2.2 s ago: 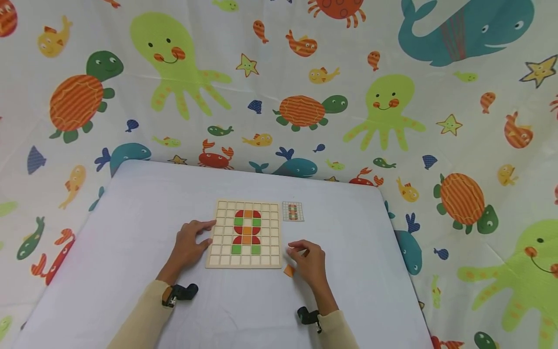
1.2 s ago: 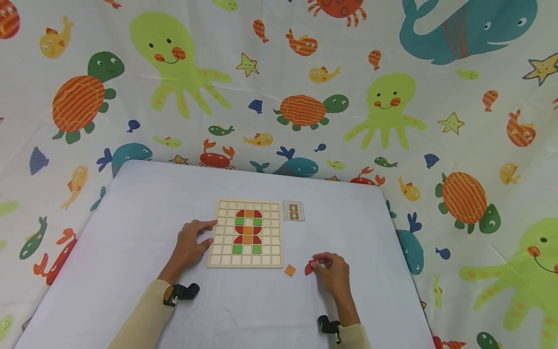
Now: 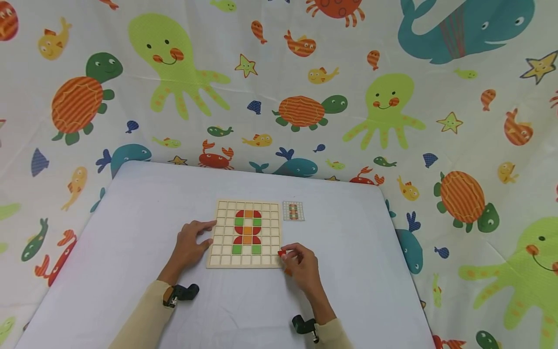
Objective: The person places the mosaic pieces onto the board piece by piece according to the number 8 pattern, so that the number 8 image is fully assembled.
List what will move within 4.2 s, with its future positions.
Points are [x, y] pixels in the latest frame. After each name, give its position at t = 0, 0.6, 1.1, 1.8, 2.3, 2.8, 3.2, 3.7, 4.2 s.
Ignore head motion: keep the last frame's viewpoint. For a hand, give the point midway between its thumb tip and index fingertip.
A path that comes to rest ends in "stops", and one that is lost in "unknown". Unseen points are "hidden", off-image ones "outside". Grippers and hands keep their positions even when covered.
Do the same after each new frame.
red quarter-circle mosaic piece: [282, 253] [245, 256] [237, 258] stops
right hand: [276, 254] [241, 257] [233, 259] [232, 259] [239, 257] [273, 260] [283, 270] stops

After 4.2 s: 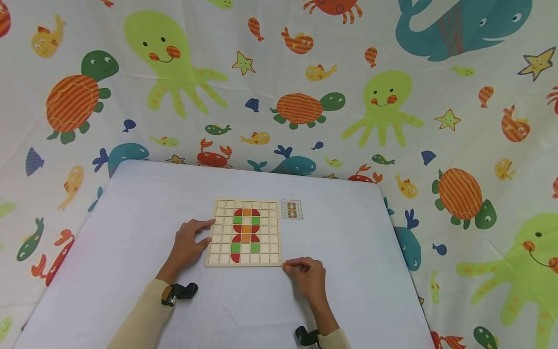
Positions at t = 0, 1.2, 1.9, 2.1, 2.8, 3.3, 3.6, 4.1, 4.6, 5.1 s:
orange square mosaic piece: [286, 267] [246, 257] stops
red quarter-circle mosaic piece: [304, 268] [304, 268] [304, 268] [304, 268] [304, 267] [304, 267] [304, 266] [295, 261] [285, 258] [266, 256]
right hand: [281, 267] [242, 255] [240, 255] [240, 255] [280, 256] [299, 269] [296, 269] [287, 264] [278, 259] [259, 257]

